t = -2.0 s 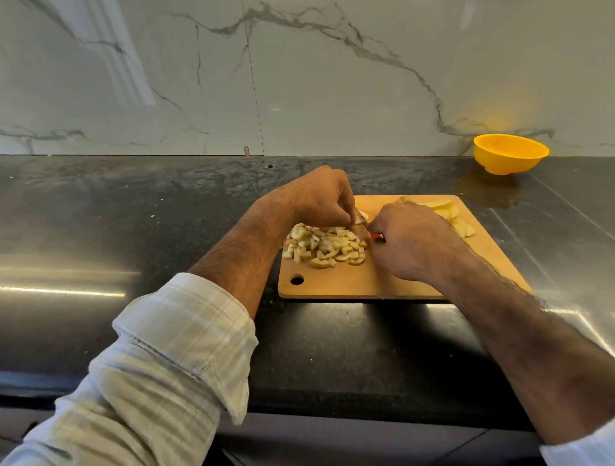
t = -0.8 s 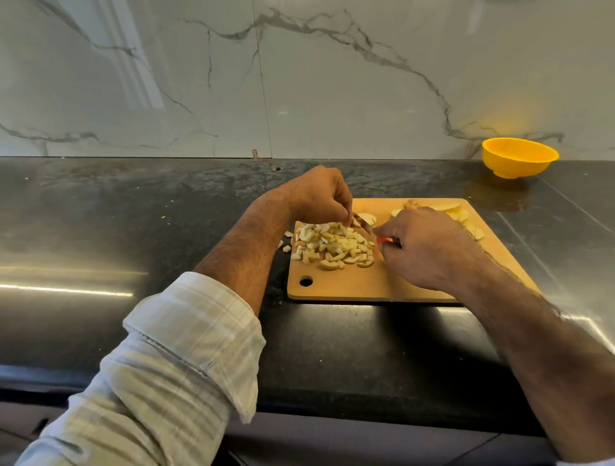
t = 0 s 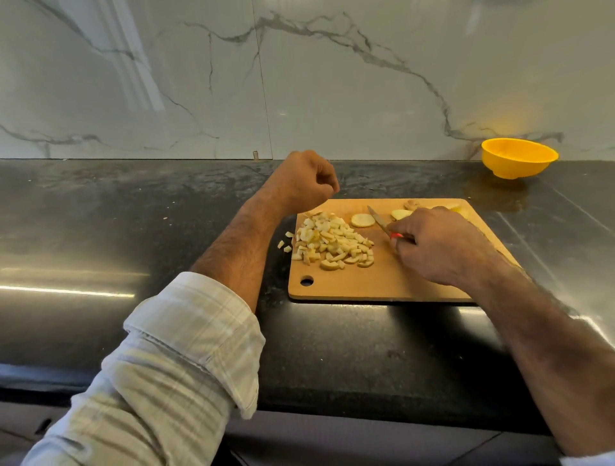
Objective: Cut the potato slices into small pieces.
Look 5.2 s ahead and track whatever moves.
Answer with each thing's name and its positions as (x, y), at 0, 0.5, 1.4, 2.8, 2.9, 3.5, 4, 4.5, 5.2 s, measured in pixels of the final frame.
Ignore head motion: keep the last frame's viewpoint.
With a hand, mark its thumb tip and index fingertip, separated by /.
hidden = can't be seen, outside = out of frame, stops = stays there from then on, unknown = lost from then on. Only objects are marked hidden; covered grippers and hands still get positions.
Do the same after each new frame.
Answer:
small knife with red handle: (390, 233) (391, 234) (457, 189) (407, 237) (406, 238) (400, 238) (399, 235) (385, 229) (414, 227)
left hand: (323, 189)/(335, 194) (312, 197)/(320, 200) (386, 206)/(382, 200) (375, 225)/(376, 219) (376, 226)/(376, 221) (376, 224)/(376, 221) (378, 224)/(375, 223) (375, 224)/(373, 222) (377, 226)/(389, 220)
right hand: (394, 234)/(386, 226) (393, 235)/(386, 220) (467, 185)/(461, 182) (407, 241)/(401, 221) (407, 239)/(399, 223) (400, 244)/(392, 233) (397, 238)/(392, 229) (387, 258)/(384, 242) (416, 232)/(408, 219)

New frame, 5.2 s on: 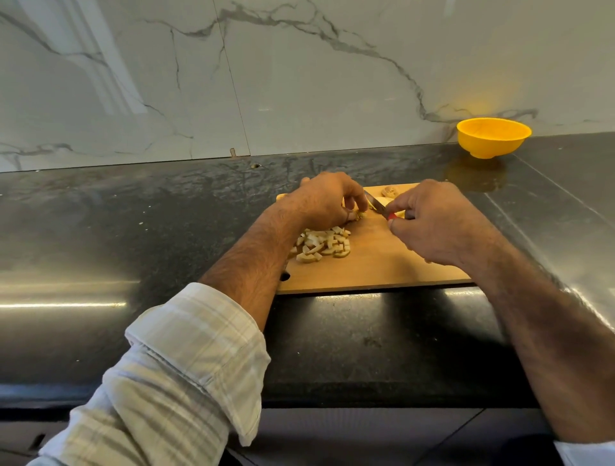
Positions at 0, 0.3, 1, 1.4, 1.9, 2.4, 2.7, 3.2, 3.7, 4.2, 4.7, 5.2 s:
small knife with red handle: (387, 213) (387, 223) (363, 221) (367, 220) (360, 222) (362, 216) (378, 227) (364, 223) (409, 191) (405, 190) (402, 192) (380, 213)
small potato slice with peel: (355, 214) (356, 215) (356, 214) (356, 213) (358, 214) (351, 213) (359, 211) (338, 214) hidden hidden hidden hidden
thin round potato slice: (378, 202) (378, 202) (378, 202) (378, 202) (378, 202) (378, 202) (378, 202) (378, 202) (381, 203) (376, 200) (362, 195) (340, 167)
left hand: (354, 216)/(366, 208) (360, 206)/(350, 204) (349, 209)/(349, 209) (350, 209)/(346, 210) (348, 209)/(345, 211) (346, 208)/(344, 209) (331, 192)/(328, 195) (332, 181)/(322, 188) (380, 209)/(391, 187) (372, 199)/(376, 187) (366, 202)/(369, 193) (335, 179)/(330, 164)
right hand: (389, 218)/(381, 206) (384, 226)/(379, 212) (365, 244)/(364, 227) (368, 226)/(365, 217) (361, 240)/(363, 230) (360, 220)/(357, 214) (376, 228)/(372, 222) (367, 219)/(358, 208) (410, 190)/(411, 186) (402, 188)/(404, 176) (398, 191)/(400, 182) (380, 212)/(376, 204)

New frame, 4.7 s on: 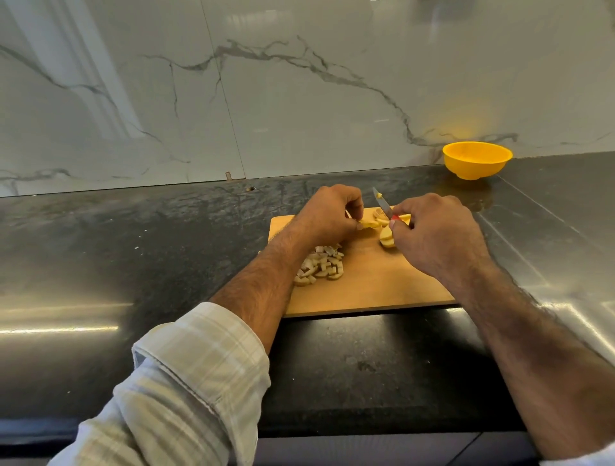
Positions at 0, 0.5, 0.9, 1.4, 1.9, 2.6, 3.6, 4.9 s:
small knife with red handle: (392, 215) (371, 235) (375, 242) (370, 247) (366, 249) (360, 251) (353, 249) (378, 244)
thin round potato slice: (354, 218) (332, 191) (346, 229) (350, 233) (349, 232) (346, 232) (346, 233) (352, 230)
left hand: (358, 224)/(360, 216) (328, 203)/(322, 188) (337, 228)/(345, 222) (346, 231)/(346, 226) (340, 233)/(343, 229) (340, 233)/(340, 233) (334, 236)/(335, 233) (351, 230)/(348, 213)
right hand: (388, 215)/(390, 206) (371, 235)/(367, 227) (375, 244)/(374, 232) (369, 256)/(368, 239) (367, 259)/(362, 238) (357, 261)/(359, 250) (349, 254)/(350, 244) (377, 250)/(371, 232)

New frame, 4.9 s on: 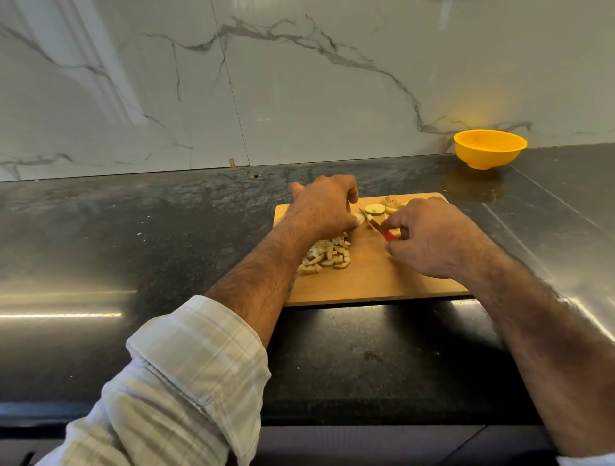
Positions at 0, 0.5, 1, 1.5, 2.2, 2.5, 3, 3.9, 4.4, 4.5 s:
small knife with red handle: (386, 233) (378, 237) (373, 231) (364, 234) (365, 236) (364, 235) (384, 232) (360, 237) (373, 233) (380, 224)
thin round potato slice: (359, 219) (354, 219) (354, 219) (356, 219) (353, 218) (353, 219) (352, 219) (344, 222) (338, 222) (333, 223)
left hand: (358, 219)/(355, 201) (349, 222)/(354, 208) (342, 220)/(351, 212) (340, 218)/(349, 214) (333, 221)/(342, 215) (333, 217)/(340, 211) (330, 208)/(344, 198) (327, 212)/(335, 197) (329, 211)/(335, 199) (324, 207)/(331, 194)
right hand: (385, 240)/(379, 221) (379, 244)/(374, 234) (373, 235)/(367, 222) (363, 240)/(365, 233) (368, 240)/(358, 224) (368, 240)/(363, 233) (385, 233)/(376, 219) (361, 234)/(354, 224) (378, 229)/(364, 224) (386, 226)/(372, 217)

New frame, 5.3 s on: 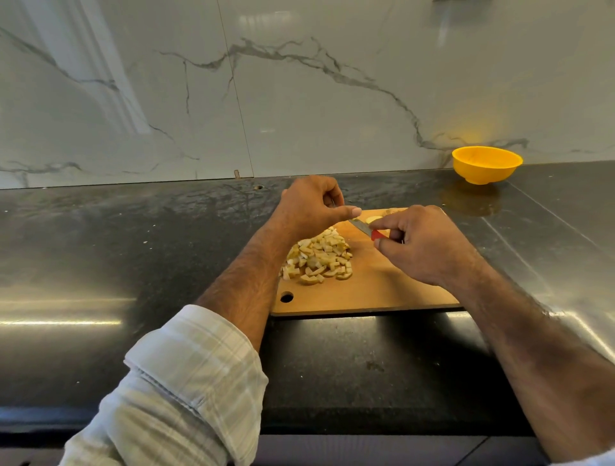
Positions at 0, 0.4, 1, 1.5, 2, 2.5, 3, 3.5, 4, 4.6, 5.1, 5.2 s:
small knife with red handle: (374, 233) (384, 226) (420, 213) (398, 224) (391, 235) (387, 253) (404, 243) (417, 218) (391, 264) (386, 271) (384, 265) (390, 265)
small round potato slice: (374, 220) (374, 220) (381, 219) (349, 220) (339, 240) (339, 238) (365, 215) (365, 236) (368, 246) stops
left hand: (359, 211)/(340, 207) (332, 215)/(332, 207) (377, 220)/(374, 215) (336, 212)/(334, 222) (317, 223)/(320, 221) (342, 248)/(345, 235) (373, 229)/(371, 215) (362, 238)/(366, 227) (368, 248)/(365, 239) (366, 247)/(362, 239) stops
right hand: (374, 237)/(368, 220) (385, 229)/(379, 215) (419, 209)/(417, 202) (398, 223)/(392, 211) (392, 234)/(387, 225) (386, 257)/(382, 243) (398, 251)/(400, 237) (415, 219)/(415, 209) (391, 277)/(386, 243) (381, 284)/(378, 272) (382, 276)/(376, 254) (385, 273)/(379, 248)

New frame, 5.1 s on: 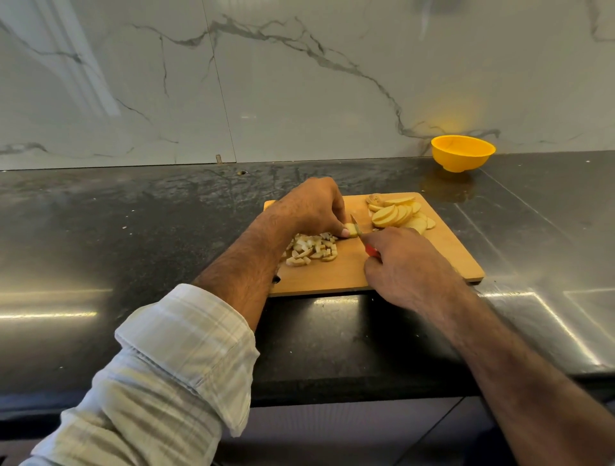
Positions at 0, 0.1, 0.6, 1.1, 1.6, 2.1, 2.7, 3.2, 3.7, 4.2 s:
small knife with red handle: (368, 247) (373, 247) (360, 243) (364, 252) (356, 249) (385, 245) (374, 249) (362, 246) (364, 252) (363, 242)
left hand: (348, 231)/(343, 225) (348, 232)/(343, 226) (342, 230)/(343, 225) (340, 230)/(339, 227) (338, 231)/(339, 227) (342, 232)/(358, 221) (347, 229)/(347, 219) (347, 230)/(344, 222) (345, 231)/(341, 223) (341, 231)/(336, 223)
right hand: (366, 257)/(360, 237) (369, 254)/(363, 231) (358, 270)/(356, 254) (359, 261)/(355, 241) (352, 268)/(352, 255) (386, 253)/(374, 225) (371, 256)/(365, 230) (358, 257)/(357, 240) (361, 266)/(356, 247) (363, 252)/(358, 238)

